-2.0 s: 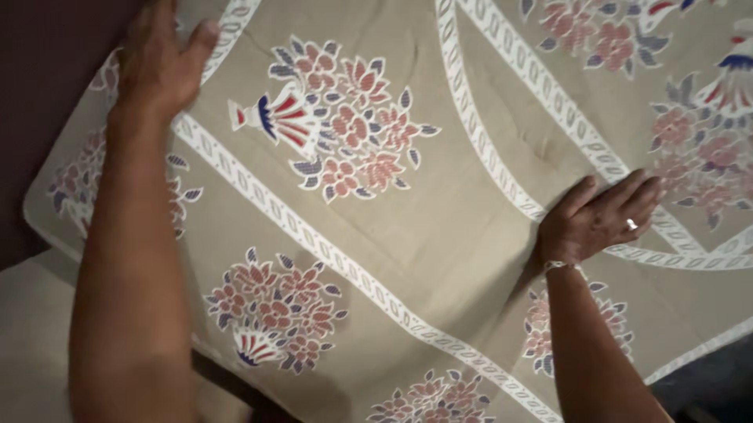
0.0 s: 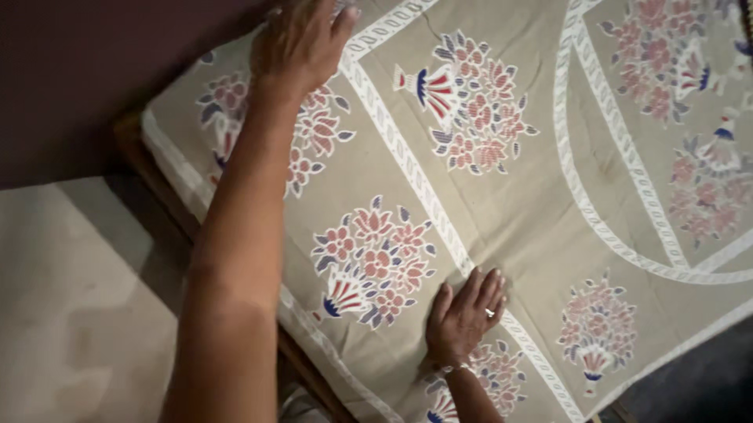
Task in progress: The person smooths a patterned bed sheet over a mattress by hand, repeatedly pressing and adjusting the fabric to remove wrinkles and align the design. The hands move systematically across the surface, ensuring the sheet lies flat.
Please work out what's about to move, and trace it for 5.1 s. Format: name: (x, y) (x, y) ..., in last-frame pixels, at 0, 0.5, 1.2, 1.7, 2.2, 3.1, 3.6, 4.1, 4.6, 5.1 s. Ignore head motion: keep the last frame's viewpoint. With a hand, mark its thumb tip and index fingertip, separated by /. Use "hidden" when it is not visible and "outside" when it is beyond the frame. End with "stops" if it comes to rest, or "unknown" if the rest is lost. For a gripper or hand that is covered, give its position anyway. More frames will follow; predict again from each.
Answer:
beige floral bed sheet: (494, 194) (501, 185) (501, 175) (503, 179) (501, 182) (499, 181) (494, 184) (496, 189) (499, 205) (513, 235)
left hand: (347, 14)/outside (398, 5)/outside (422, 2)/outside (381, 6)/outside (298, 14)/(271, 33) (228, 54)/(213, 54) (202, 88)/(177, 71) (357, 170)/(327, 124) (423, 233)/(394, 182) (425, 235)/(382, 178)
right hand: (446, 285)/(478, 268) (445, 283)/(481, 266) (445, 280)/(480, 263) (446, 280)/(480, 264) (446, 277)/(481, 260) (445, 277)/(479, 259) (445, 279)/(478, 262) (447, 276)/(481, 259) (450, 273)/(489, 255) (512, 347)/(552, 342)

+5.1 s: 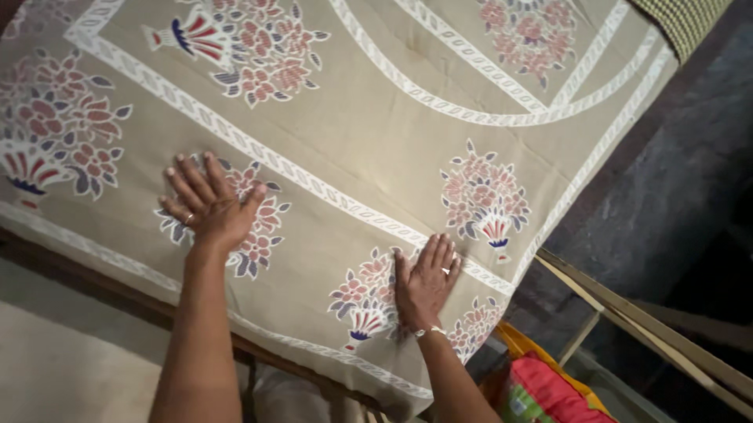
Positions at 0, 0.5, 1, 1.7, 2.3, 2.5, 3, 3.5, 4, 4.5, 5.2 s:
beige floral bed sheet: (347, 153) (348, 166) (353, 170) (371, 160) (384, 170) (372, 164) (348, 163) (336, 156) (336, 159) (341, 162) (316, 180)
left hand: (264, 187)/(201, 153) (264, 192)/(201, 164) (410, 268)/(394, 239) (403, 266)/(389, 239) (406, 266)/(392, 239) (403, 268)/(386, 234) (393, 262)/(370, 221) (368, 297)/(331, 264) (379, 324)/(328, 264) (380, 325)/(328, 265) (330, 391)/(307, 394)
right hand: (397, 252)/(436, 233) (447, 275)/(478, 260) (492, 279)/(500, 283) (501, 282)/(478, 281) (477, 299)/(502, 287) (446, 291)/(475, 277) (439, 309)/(476, 297) (463, 316)/(451, 311) (491, 314)/(455, 304) (481, 326)/(451, 322) (444, 349)/(415, 344)

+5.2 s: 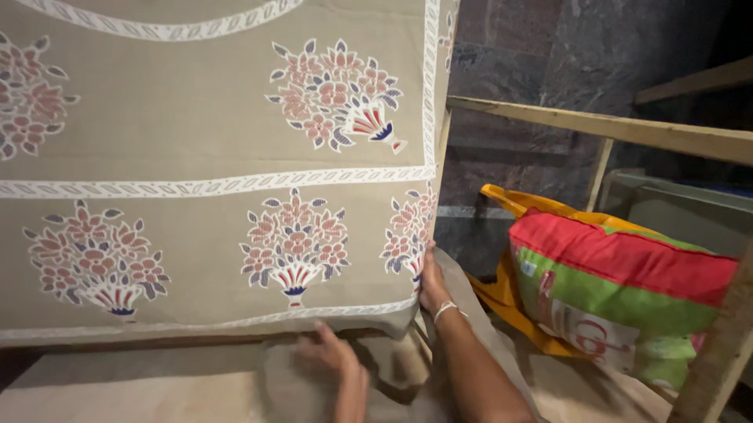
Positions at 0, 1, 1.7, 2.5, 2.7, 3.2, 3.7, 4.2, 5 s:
beige floral bed sheet: (212, 153) (235, 153) (240, 137) (248, 111) (249, 112) (246, 103) (249, 94) (260, 73) (265, 57)
left hand: (326, 318)/(315, 326) (356, 315)/(379, 293) (386, 296)/(375, 289) (420, 224)/(405, 193) (420, 210)/(417, 181) (427, 195)/(421, 164) (436, 195)/(428, 157) (449, 162)/(441, 135) (449, 148)/(432, 111)
right hand: (432, 243)/(411, 249) (426, 257)/(407, 259) (443, 190)/(414, 196) (435, 153)/(419, 155) (434, 150)/(412, 156) (430, 129)/(435, 126) (428, 115)/(426, 135) (429, 71)/(424, 75) (426, 32)/(445, 20)

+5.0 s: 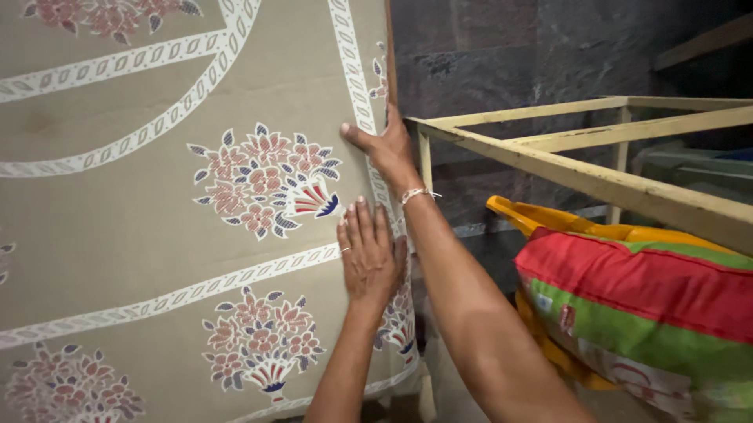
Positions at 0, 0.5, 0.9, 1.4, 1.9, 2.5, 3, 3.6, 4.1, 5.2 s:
beige floral bed sheet: (182, 206) (186, 202) (190, 194) (177, 194) (174, 190) (189, 187) (189, 192) (197, 191) stops
left hand: (402, 239)/(376, 205) (402, 249)/(380, 210) (383, 261)/(354, 232) (379, 266)/(353, 238) stops
right hand: (350, 131)/(375, 107) (347, 141)/(376, 117) (341, 121)/(393, 79) (334, 112)/(382, 67) (350, 106)/(393, 77) (396, 111)/(399, 95) (398, 101)/(399, 97) (372, 114)/(384, 111) (358, 124)/(374, 113) (353, 68)/(377, 58)

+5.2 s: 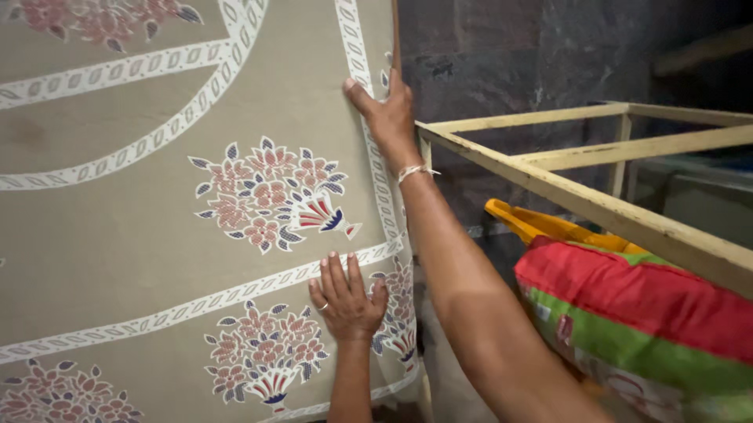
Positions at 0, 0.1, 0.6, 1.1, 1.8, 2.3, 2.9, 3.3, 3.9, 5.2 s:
beige floral bed sheet: (188, 211) (187, 208) (195, 214) (195, 215) (200, 213) (200, 213) (195, 235) (175, 239) (181, 252) (203, 269)
left hand: (377, 277)/(349, 255) (377, 277)/(349, 255) (379, 277)/(351, 255) (378, 277)/(350, 254) (378, 275)/(349, 254) (379, 274)/(351, 252) (382, 283)/(356, 257) (364, 326)/(342, 304) (328, 329)/(302, 313) (283, 343)/(239, 334)
right hand: (352, 83)/(377, 70) (351, 80)/(368, 71) (395, 127)/(396, 122) (402, 112)/(393, 120) (396, 133)/(393, 134) (404, 160)/(409, 158) (398, 245)/(391, 241) (371, 288)/(409, 265) (351, 317)/(379, 291) (352, 331)/(382, 302)

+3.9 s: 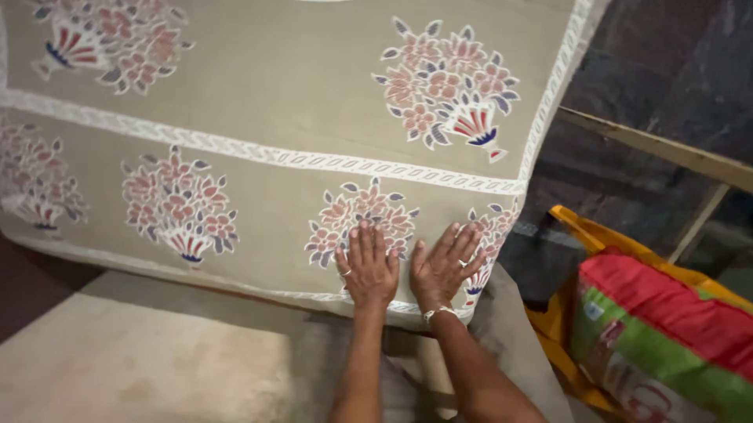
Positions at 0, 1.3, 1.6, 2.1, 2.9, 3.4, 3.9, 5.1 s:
beige floral bed sheet: (288, 129) (305, 152) (295, 138) (296, 130) (268, 150) (260, 148) (270, 151) (285, 154)
left hand: (393, 251)/(376, 227) (356, 245)/(314, 225) (353, 242)/(313, 212) (205, 206)/(157, 185) (126, 197)/(81, 181) (120, 169)/(80, 141) (150, 184)/(119, 162) (150, 158)/(104, 151)

